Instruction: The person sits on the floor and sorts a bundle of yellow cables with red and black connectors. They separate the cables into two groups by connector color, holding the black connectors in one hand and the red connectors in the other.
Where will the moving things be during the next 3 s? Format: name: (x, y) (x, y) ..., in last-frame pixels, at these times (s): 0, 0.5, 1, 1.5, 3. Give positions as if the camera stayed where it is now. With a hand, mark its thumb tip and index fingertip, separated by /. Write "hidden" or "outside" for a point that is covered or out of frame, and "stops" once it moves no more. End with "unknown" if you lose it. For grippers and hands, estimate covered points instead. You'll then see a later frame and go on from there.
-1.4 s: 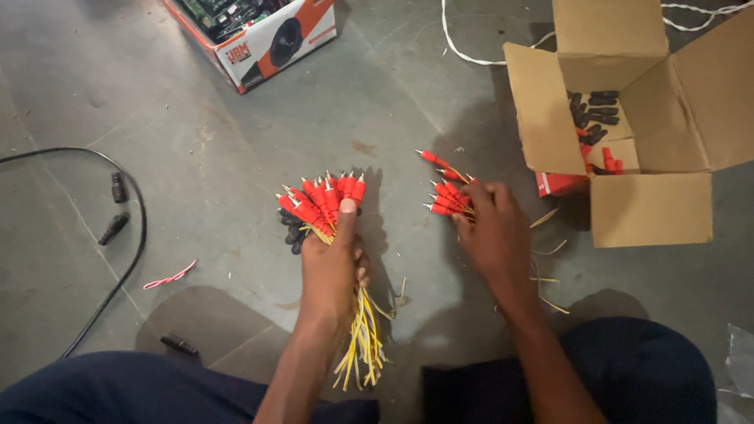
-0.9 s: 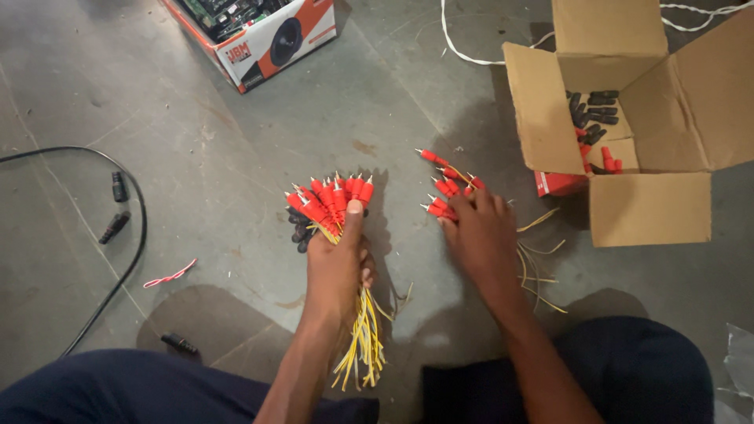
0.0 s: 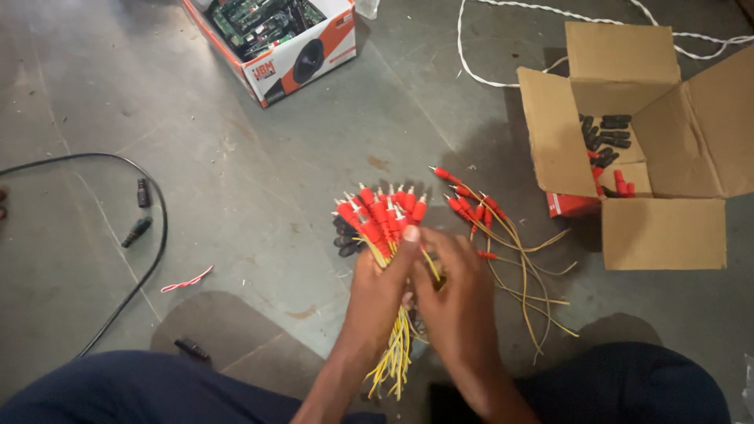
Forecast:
bundle of yellow cables with red and black connectors: (384, 265) (381, 267) (338, 249) (323, 251) (390, 271)
yellow cable with red connector: (489, 256) (489, 256) (489, 256) (489, 256) (422, 223)
left hand: (410, 229)/(421, 258) (393, 226)/(402, 263) (342, 206)/(364, 212) (315, 206)/(330, 229) (401, 231)/(414, 273)
right hand: (412, 257)/(417, 229) (401, 266)/(395, 239) (370, 306)/(384, 273) (354, 337)/(352, 316) (423, 240)/(430, 236)

